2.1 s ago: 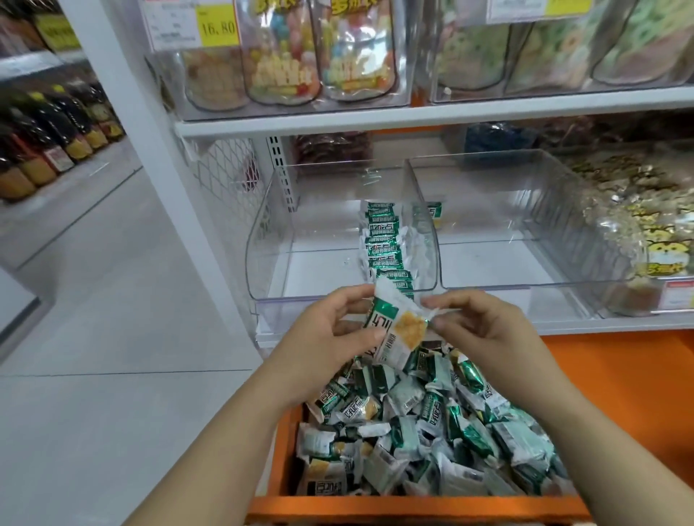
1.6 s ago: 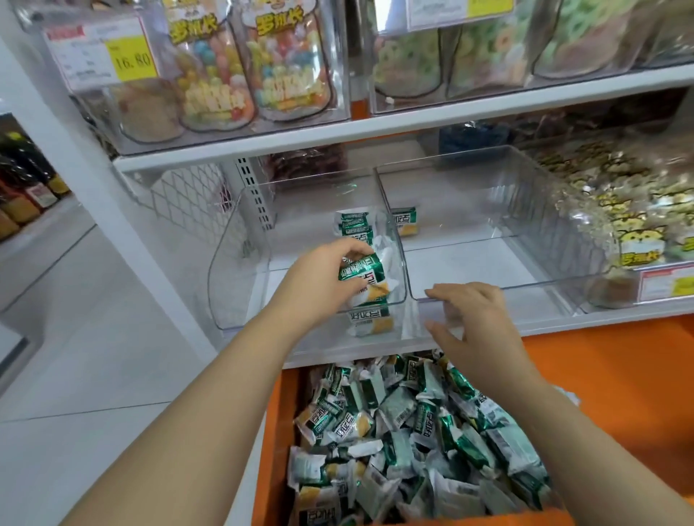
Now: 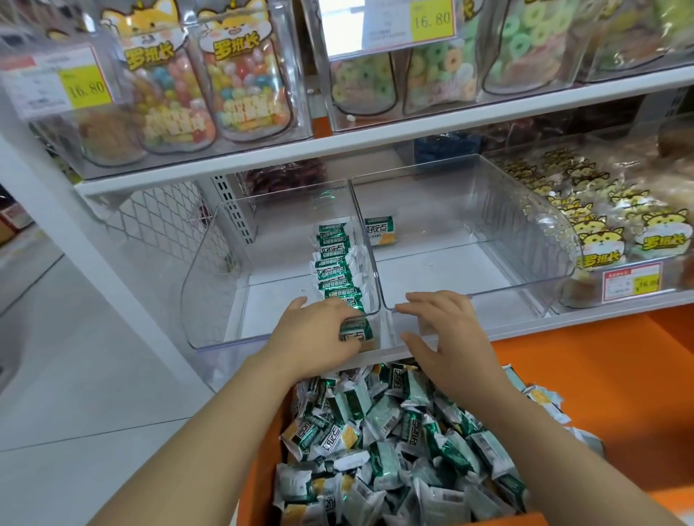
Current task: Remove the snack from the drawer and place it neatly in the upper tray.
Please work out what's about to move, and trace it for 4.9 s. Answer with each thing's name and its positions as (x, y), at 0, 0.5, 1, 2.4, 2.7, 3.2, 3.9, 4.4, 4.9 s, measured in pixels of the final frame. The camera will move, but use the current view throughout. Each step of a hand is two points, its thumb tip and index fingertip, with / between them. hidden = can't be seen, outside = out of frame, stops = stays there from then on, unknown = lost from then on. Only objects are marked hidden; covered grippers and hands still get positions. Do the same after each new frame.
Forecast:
green and white snack packet: hidden hidden hidden (360, 392) (358, 381) (365, 390) (343, 359) (345, 374) (314, 339)
green and white snack packet: hidden hidden hidden (445, 384) (446, 367) (417, 371) (388, 388) (379, 384) (328, 368)
left hand: (357, 334)/(362, 320) (346, 416)/(360, 410) (351, 433)/(364, 427) (366, 379)/(351, 353) (363, 368)/(340, 340) (373, 393)/(371, 355) (351, 352)/(367, 353) (392, 429)/(381, 362) (327, 403)/(320, 325)
right hand: (404, 329)/(394, 302) (460, 451)/(453, 407) (443, 470)/(446, 401) (414, 374)/(415, 331) (420, 349)/(429, 319) (390, 341)/(396, 313) (364, 406)/(362, 368) (347, 410)/(346, 369) (324, 402)/(305, 342)

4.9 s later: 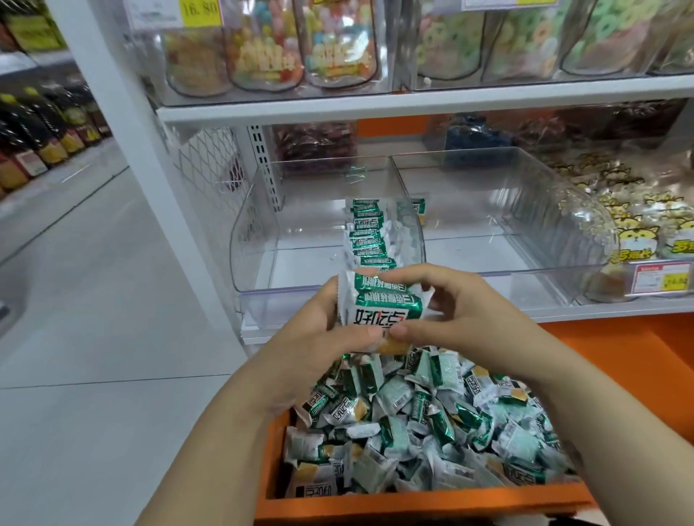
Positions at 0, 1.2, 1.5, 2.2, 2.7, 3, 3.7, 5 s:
green and white snack packet: (374, 284) (326, 212) (325, 212) (334, 210) (326, 211) stops
green and white snack packet: (383, 313) (326, 226) (325, 225) (334, 224) (327, 223) stops
stack of green and white snack packets: hidden hidden hidden hidden hidden (361, 377) (350, 397) (416, 324)
left hand: (391, 338)/(381, 271) (322, 228)/(326, 203) (320, 221)/(316, 194) (325, 214)/(334, 192) (325, 336)/(338, 330) (304, 373)/(316, 371) (305, 387)/(317, 378) (377, 326)/(394, 302)
right hand: (390, 335)/(374, 281) (374, 225)/(374, 187) (374, 225)/(373, 187) (391, 217)/(386, 210) (381, 363)/(370, 352) (362, 388)/(347, 350) (345, 415)/(334, 374) (414, 319)/(421, 268)

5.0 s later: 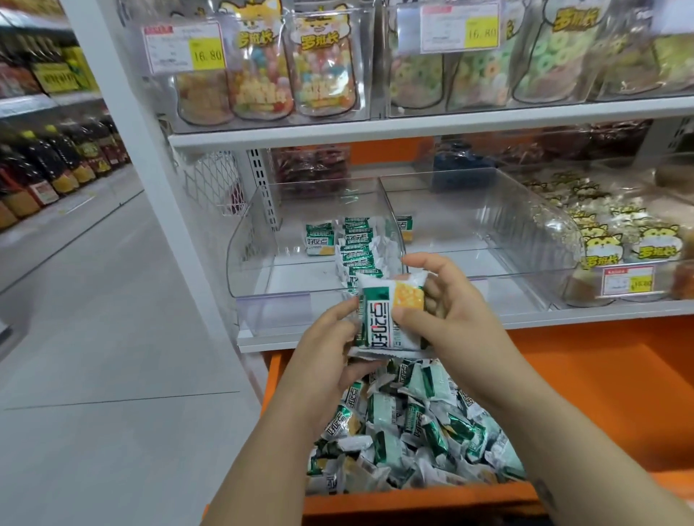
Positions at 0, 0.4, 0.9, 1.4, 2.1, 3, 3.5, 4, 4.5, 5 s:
stack of green and white snack packets: (390, 314) (352, 280) (310, 231) (321, 249) (326, 245) (321, 251) stops
green and white snack packet: hidden hidden hidden hidden hidden hidden hidden hidden (344, 427) (323, 378)
green and white snack packet: hidden hidden hidden hidden hidden hidden hidden hidden (340, 393) (327, 343)
left hand: (360, 323)/(376, 302) (363, 284)/(343, 265) (312, 241)/(303, 208) (313, 256)/(324, 228) (329, 258)/(324, 227) (293, 327)/(304, 322) (293, 412)/(302, 393) (291, 424)/(300, 411) (301, 425)/(309, 408) (329, 377)/(333, 368)
right hand: (390, 311)/(394, 265) (355, 274)/(360, 257) (399, 252)/(391, 227) (397, 251)/(390, 226) (397, 247)/(391, 224) (348, 345)/(339, 346) (346, 466)/(329, 422) (369, 505)/(335, 443) (346, 446)/(333, 382) (321, 402)/(323, 329)

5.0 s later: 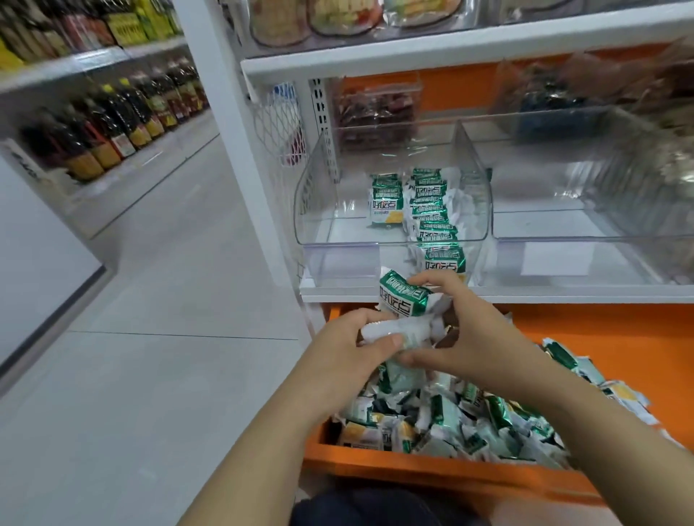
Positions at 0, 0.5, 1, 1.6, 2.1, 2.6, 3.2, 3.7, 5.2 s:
green and white snack packet: (398, 333) (447, 284) (501, 242) (485, 242) (433, 240) (375, 179) (385, 208) stops
green and white snack packet: (406, 296) (558, 242) (623, 193) (575, 225) (466, 242) (375, 191) (381, 220) (383, 223) (386, 227)
left hand: (404, 332)/(407, 323) (449, 269)/(463, 271) (506, 222)/(499, 222) (508, 254)/(471, 196) (455, 245)/(441, 217) (314, 222)/(306, 199) (304, 221)/(311, 201) (306, 219)/(314, 200) (355, 362)/(366, 355)
right hand: (395, 356)/(402, 281) (544, 252)/(564, 220) (621, 194)/(615, 186) (582, 224)/(617, 224) (475, 242)/(488, 234) (366, 201)/(369, 156) (377, 227)/(369, 197) (386, 216)/(379, 208) (439, 435)/(419, 389)

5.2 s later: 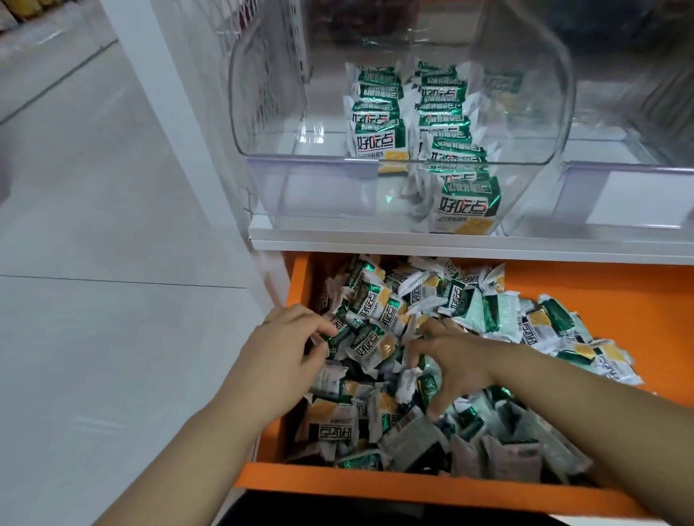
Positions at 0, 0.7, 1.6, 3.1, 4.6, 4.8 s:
stack of green and white snack packets: (421, 382) (422, 384) (456, 244) (393, 89) (379, 166) (383, 167)
left hand: (327, 335)/(342, 325) (325, 337)/(342, 332) (472, 258)/(444, 221) (428, 99)/outside (377, 179)/(382, 130) (380, 174)/(376, 129)
right hand: (427, 415)/(402, 356) (435, 413)/(402, 366) (437, 328)/(453, 198) (591, 113)/(615, 53) (558, 152)/(570, 110) (558, 150)/(571, 109)

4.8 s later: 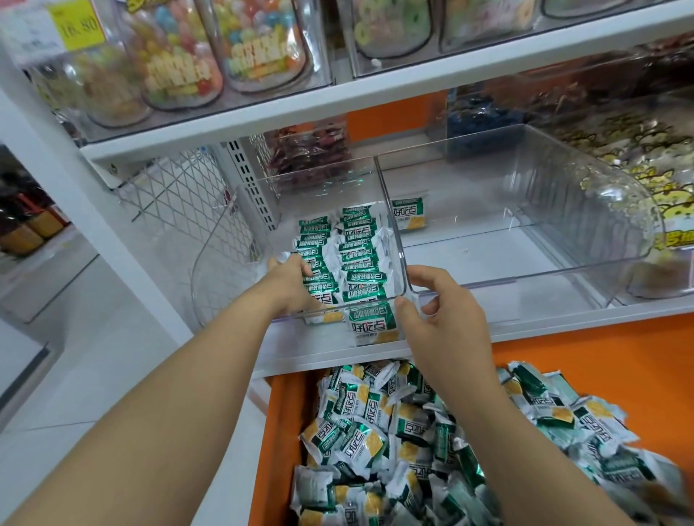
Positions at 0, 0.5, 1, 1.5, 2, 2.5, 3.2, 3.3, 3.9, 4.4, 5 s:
green and white snack packet: hidden hidden hidden (327, 503) (354, 465) (279, 393) (322, 376) (349, 385) (358, 422) (314, 401) (351, 379)
green and white snack packet: hidden hidden hidden hidden (362, 436) (342, 405) (446, 350) (437, 369) (424, 373) (358, 398) (369, 431)
left hand: (318, 305)/(309, 273) (295, 278)/(293, 259) (332, 444)/(344, 427) outside/(331, 486) (374, 482)/(362, 393) (360, 434)/(296, 320) (311, 394)/(323, 364) (323, 402)/(352, 377) (382, 416)/(377, 398) (319, 393)/(304, 343) (354, 442)/(304, 330)
right hand: (399, 290)/(404, 260) (411, 299)/(400, 286) (437, 418)/(431, 415) (440, 404)/(435, 399) (367, 488)/(369, 422) (341, 416)/(349, 366) (447, 321)/(462, 321) (432, 335)/(452, 333) (404, 361)/(440, 344) (372, 395)/(369, 360) (353, 431)/(375, 375)

